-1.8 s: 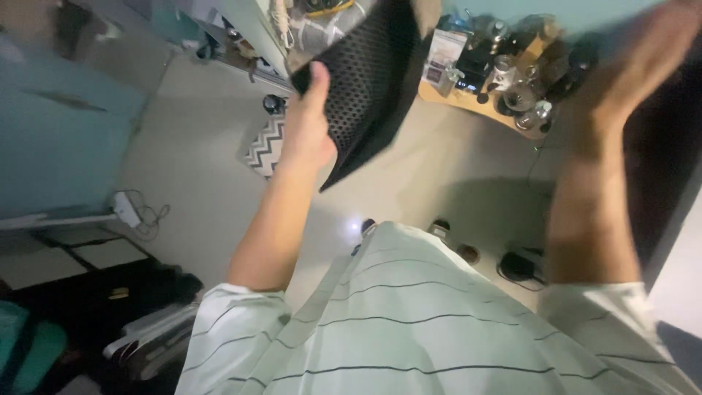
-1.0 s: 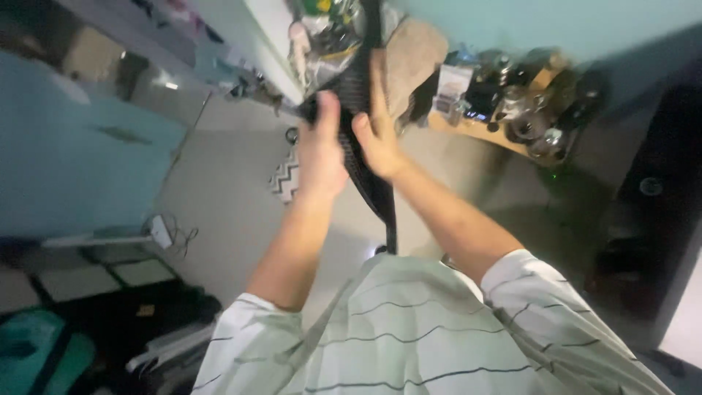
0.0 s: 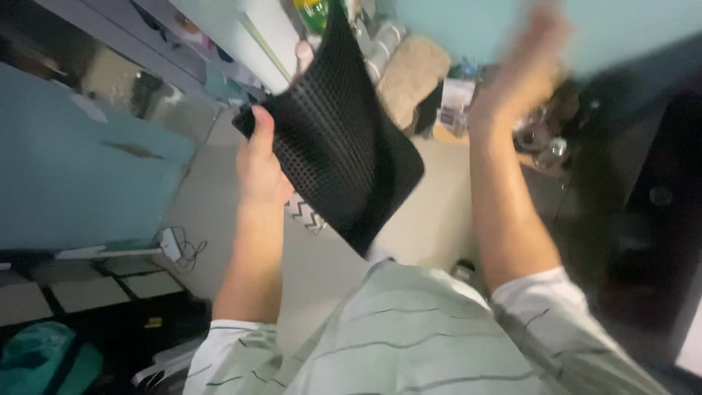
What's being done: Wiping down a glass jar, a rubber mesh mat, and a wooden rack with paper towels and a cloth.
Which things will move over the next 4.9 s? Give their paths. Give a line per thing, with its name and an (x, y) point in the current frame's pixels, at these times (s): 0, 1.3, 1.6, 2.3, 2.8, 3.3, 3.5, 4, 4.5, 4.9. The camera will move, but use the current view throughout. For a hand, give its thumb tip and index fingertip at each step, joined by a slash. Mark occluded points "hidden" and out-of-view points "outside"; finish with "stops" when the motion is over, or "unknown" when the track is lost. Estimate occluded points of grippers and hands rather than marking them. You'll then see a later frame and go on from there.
black rubber mesh mat: (335, 137) (382, 122) (390, 147) (417, 214) (390, 163) (389, 181) (476, 174) (403, 161) (689, 167) (445, 154)
left hand: (271, 101)/(314, 87) (318, 115)/(307, 105) (347, 174)/(374, 181) (344, 152)/(422, 150) (386, 145)/(392, 126) (386, 160)/(380, 127) (271, 93)/(273, 74) (367, 112)/(370, 106) (258, 130)/(262, 132) (337, 98)/(347, 93)
right hand: (415, 72)/(425, 45) (384, 97)/(402, 90) (397, 142)/(414, 130) (466, 173)/(458, 156) (422, 162)/(426, 139) (404, 180)/(418, 155) (504, 169)/(530, 177) (413, 167)/(434, 165) (646, 149)/(651, 152) (485, 140)/(513, 138)

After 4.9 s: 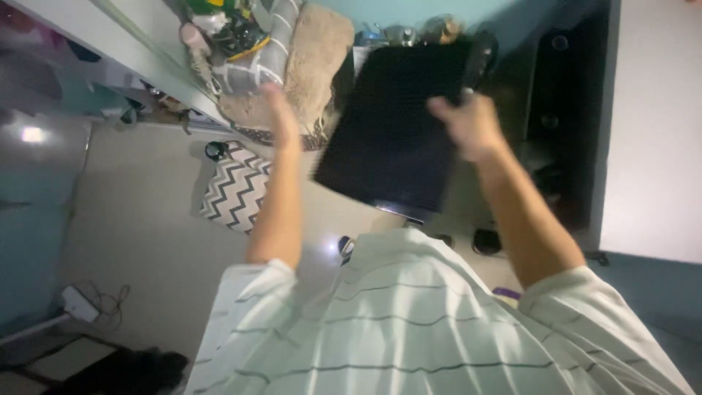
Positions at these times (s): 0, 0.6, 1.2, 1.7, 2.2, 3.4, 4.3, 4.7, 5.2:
black rubber mesh mat: (400, 126) (346, 165) (349, 111) (361, 148) (412, 147) (439, 141) (399, 153) (392, 168) (393, 154)
left hand: (266, 89)/(272, 82) (285, 102)/(274, 98) (357, 134)/(335, 108) (310, 123)/(318, 109) (379, 146)/(370, 131) (464, 174)/(452, 133) (370, 123)/(363, 123) (374, 148)/(367, 146) (369, 159)/(358, 159)
right hand: (438, 104)/(459, 98) (356, 156)/(364, 121) (360, 134)/(347, 125) (439, 110)/(406, 111) (502, 83)/(486, 95) (467, 126)/(462, 127) (425, 126)/(434, 125) (410, 150)/(418, 155) (408, 154)/(415, 157)

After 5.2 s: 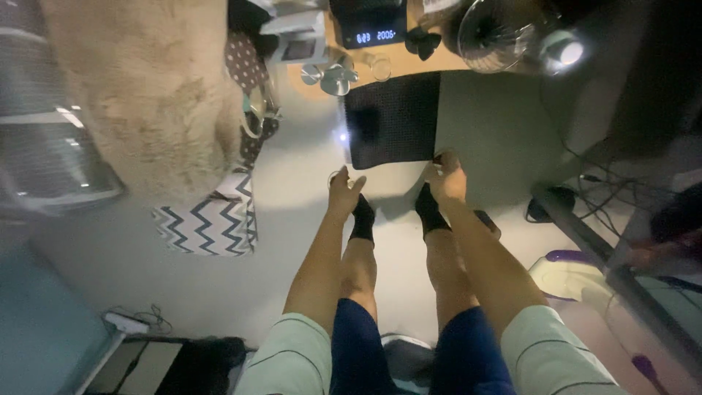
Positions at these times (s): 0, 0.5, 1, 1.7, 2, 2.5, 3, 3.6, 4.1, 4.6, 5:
left hand: (363, 177)/(344, 166) (339, 258)/(327, 234) (313, 260)/(307, 245) outside outside outside unknown
right hand: (429, 164)/(442, 159) (461, 266)/(471, 258) (448, 316)/(449, 295) outside outside outside unknown

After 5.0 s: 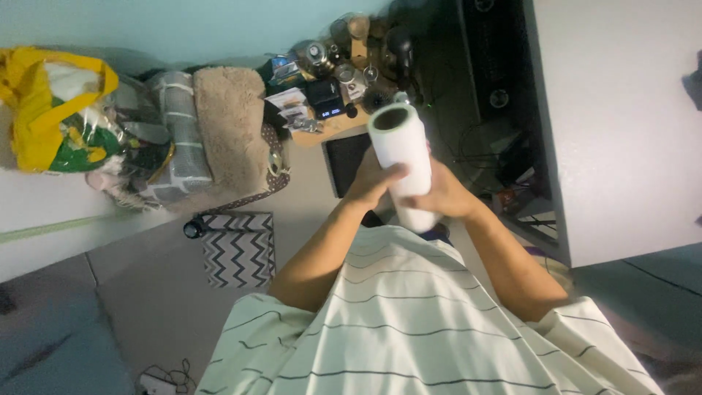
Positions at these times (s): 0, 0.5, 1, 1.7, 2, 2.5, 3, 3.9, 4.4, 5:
white paper towel roll: (404, 165) (430, 144) (409, 143) (392, 139) (392, 139) hidden hidden hidden hidden hidden
gray and yellow cloth: (694, 83) (694, 83) (694, 83) (694, 83) (694, 83) (694, 83) (694, 83) outside (656, 106) (685, 51)
left hand: (409, 167)/(410, 141) (435, 171)/(415, 140) (401, 173)/(386, 159) (378, 180)/(365, 170) (366, 191)/(358, 181) (412, 203)/(415, 120) (524, 113)/(553, 86) (668, 80)/(638, 78) outside outside
right hand: (406, 204)/(398, 164) (430, 179)/(424, 144) (406, 157)/(407, 139) (403, 161)/(413, 143) (414, 200)/(423, 194) (438, 125)/(404, 73) (560, 153)/(567, 77) outside outside outside

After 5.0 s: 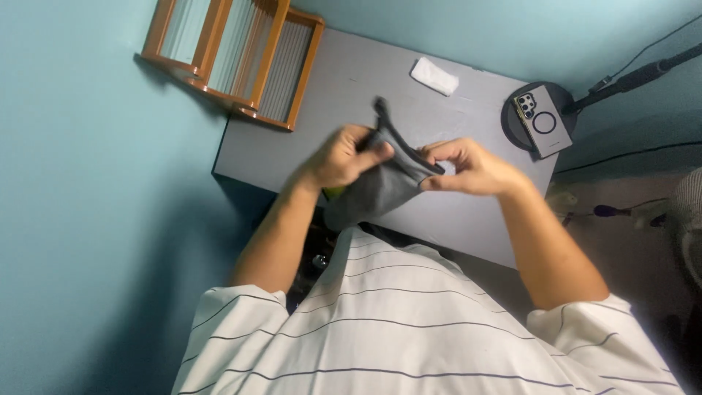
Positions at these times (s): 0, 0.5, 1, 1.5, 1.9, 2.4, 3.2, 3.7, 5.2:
gray and yellow cloth: (381, 176) (426, 131) (422, 176) (419, 159) (418, 163) (382, 156) (379, 160) (448, 114) (434, 184)
left hand: (389, 155)/(384, 162) (354, 162)/(352, 159) (356, 214)/(360, 207) (353, 171)/(339, 170) (353, 186)/(343, 185) (311, 173)/(312, 182) (367, 174)/(360, 166) (433, 118)/(425, 80) (425, 206)/(398, 200)
right hand: (428, 187)/(426, 172) (503, 178)/(507, 171) (478, 226)/(477, 224) (487, 164)/(498, 168) (478, 178)/(491, 177) (357, 201)/(361, 177) (376, 188)/(380, 161) (487, 92)/(473, 85) (459, 224)/(444, 242)

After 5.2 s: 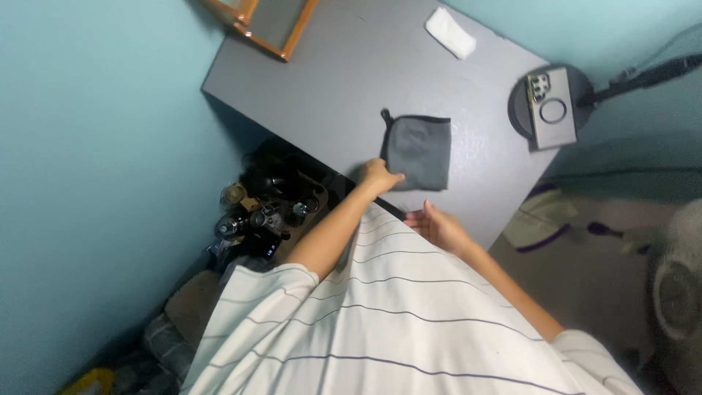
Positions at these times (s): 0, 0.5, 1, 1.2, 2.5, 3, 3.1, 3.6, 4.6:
gray and yellow cloth: (418, 153) (427, 131) (386, 116) (360, 115) (395, 111) (329, 38) (305, 61) (436, 65) outside
wooden rack: (263, 20) (263, 20) (263, 20) outside (315, 52) (296, 47) (298, 49) (307, 51) (304, 55)
left hand: (403, 173)/(379, 161) (389, 172)/(387, 153) outside outside (290, 122)/(275, 96) (250, 86)/(262, 83) (250, 87)/(261, 89) (260, 82)/(268, 81) (263, 81)/(273, 83)
right hand: (430, 198)/(413, 214) (448, 135)/(432, 123) (401, 115)/(399, 101) (375, 112)/(377, 100) (424, 96)/(405, 86) (385, 22)/(340, 12) (359, 49)/(327, 41) (419, 96)/(420, 80) (438, 7)/(434, 1)

